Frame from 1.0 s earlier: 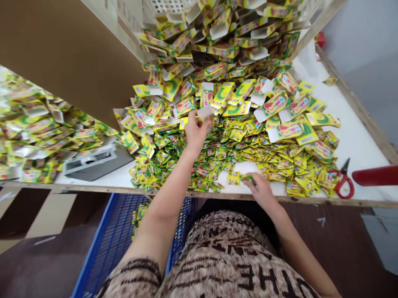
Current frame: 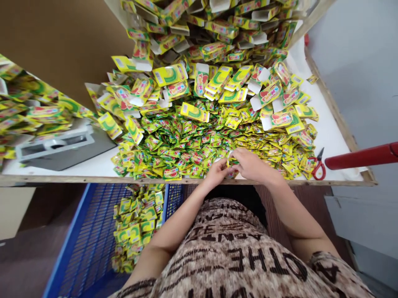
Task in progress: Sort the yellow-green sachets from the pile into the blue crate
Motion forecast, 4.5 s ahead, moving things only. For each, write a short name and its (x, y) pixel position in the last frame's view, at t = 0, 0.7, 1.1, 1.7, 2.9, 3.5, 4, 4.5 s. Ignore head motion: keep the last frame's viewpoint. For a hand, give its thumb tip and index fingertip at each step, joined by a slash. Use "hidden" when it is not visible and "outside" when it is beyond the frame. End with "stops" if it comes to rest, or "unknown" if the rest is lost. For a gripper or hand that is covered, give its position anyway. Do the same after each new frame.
small yellow carton: (231, 167) (230, 167) (231, 166) (231, 170) (230, 169) (218, 171) hidden hidden
bunch of yellow-green sachets: hidden hidden hidden hidden hidden hidden (246, 159) (235, 154)
left hand: (237, 169)/(231, 170) (235, 168)/(234, 162) (235, 169)/(235, 163) (230, 166)/(234, 163) (231, 164)/(234, 161) (215, 168)/(216, 160) (147, 218)/(146, 218) (144, 183)/(143, 176)
right hand: (235, 164)/(231, 161) (237, 159)/(233, 161) (231, 169)/(232, 167) (235, 167)/(234, 166) (233, 162)/(233, 163) (256, 166)/(256, 160) (239, 160)/(240, 156) (231, 152)/(231, 150)

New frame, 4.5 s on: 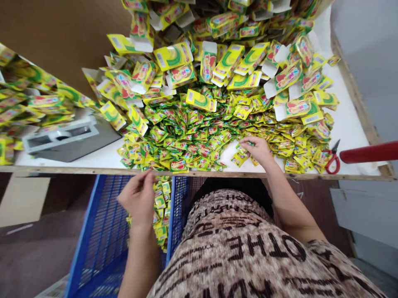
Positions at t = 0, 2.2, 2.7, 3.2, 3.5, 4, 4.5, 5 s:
small yellow carton: (201, 101) (244, 163) (240, 164) (244, 162) (243, 162) (245, 163) (240, 163) hidden
left hand: (152, 176)/(151, 170) (247, 158)/(244, 155) (248, 164)/(242, 161) (245, 160)/(246, 159) (243, 160)/(243, 154) (246, 155)/(246, 154) (240, 158)/(239, 153) (161, 204)/(155, 204)

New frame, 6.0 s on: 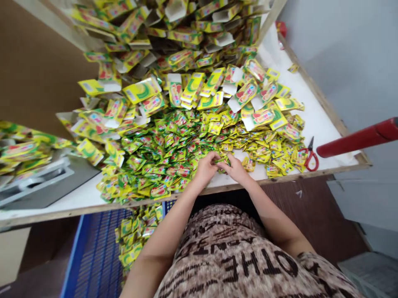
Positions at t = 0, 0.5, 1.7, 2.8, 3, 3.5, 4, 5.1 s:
small yellow carton: (261, 118) (261, 118) (212, 166) (218, 172) (219, 173) (221, 175) (222, 175) (172, 228)
bunch of yellow-green sachets: (221, 159) (235, 162) (226, 165) (219, 163) hidden hidden hidden hidden
left hand: (221, 165)/(221, 161) (231, 162)/(231, 161) (213, 165)/(202, 155) (222, 177)/(220, 169) (222, 176)/(221, 169) (223, 173)/(225, 168) (220, 169)/(219, 163) (177, 220)/(182, 212)
right hand: (219, 164)/(223, 162) (234, 163)/(238, 165) (223, 166)/(227, 167) (220, 168)/(219, 170) (221, 168)/(218, 169) (223, 180)/(222, 177) (225, 167)/(222, 164) (251, 169)/(251, 166)

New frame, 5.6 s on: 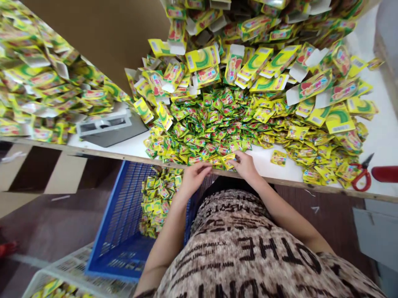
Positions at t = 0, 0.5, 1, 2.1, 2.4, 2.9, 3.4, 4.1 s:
bunch of yellow-green sachets: (230, 160) (230, 159) (271, 163) (282, 156) (257, 149) (255, 154) hidden hidden
left hand: (211, 169)/(212, 167) (224, 160)/(227, 159) (271, 122)/(273, 121) (250, 154)/(249, 155) (246, 154)/(248, 150) (248, 156)/(249, 155) (256, 167)/(254, 162) (247, 162)/(251, 159)

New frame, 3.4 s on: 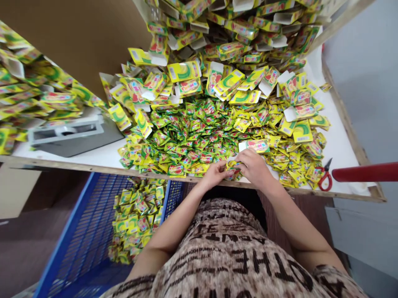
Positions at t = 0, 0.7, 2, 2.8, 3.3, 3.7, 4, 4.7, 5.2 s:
small yellow carton: (254, 147) (254, 147) (254, 147) (254, 147) (254, 147) (254, 147) (254, 148) (236, 166) (230, 169)
bunch of yellow-green sachets: hidden hidden hidden (245, 176) (249, 181) (263, 163) (260, 165) (256, 157) (234, 162)
left hand: (237, 174)/(236, 169) (229, 169)/(233, 166) (236, 171)/(237, 166) (244, 183)/(238, 175) (251, 176)/(244, 171) (254, 159)/(252, 152) (250, 157)/(250, 145) (238, 169)/(236, 166) (235, 172)/(234, 168)
right hand: (236, 165)/(234, 164) (240, 169)/(237, 167) (247, 167)/(243, 165) (245, 176)/(244, 173) (248, 185)/(248, 174) (266, 161)/(264, 162) (257, 164)/(260, 163) (252, 161)/(254, 154) (236, 167)/(233, 165)

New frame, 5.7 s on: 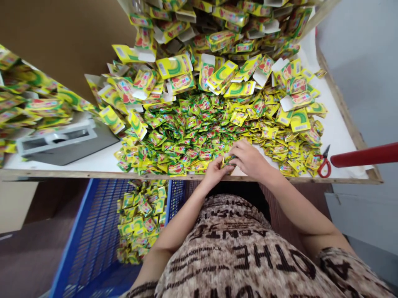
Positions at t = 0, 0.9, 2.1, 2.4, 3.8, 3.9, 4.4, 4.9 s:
small yellow carton: (226, 164) (229, 167) (226, 165) (226, 167) (156, 213) hidden hidden hidden
bunch of yellow-green sachets: hidden hidden hidden hidden hidden (260, 152) (226, 157) (222, 162)
left hand: (235, 168)/(233, 162) (229, 163)/(234, 158) (227, 158)/(227, 156) (228, 168)/(228, 163) (165, 203)/(161, 201) (158, 209)/(151, 209) (220, 161)/(223, 156) (218, 168)/(220, 162)
right hand: (231, 160)/(227, 160) (236, 163)/(237, 161) (229, 159)/(228, 156) (233, 166)/(229, 160) (252, 153)/(250, 153) (252, 153)/(252, 153) (224, 158)/(230, 163) (222, 165)/(227, 169)

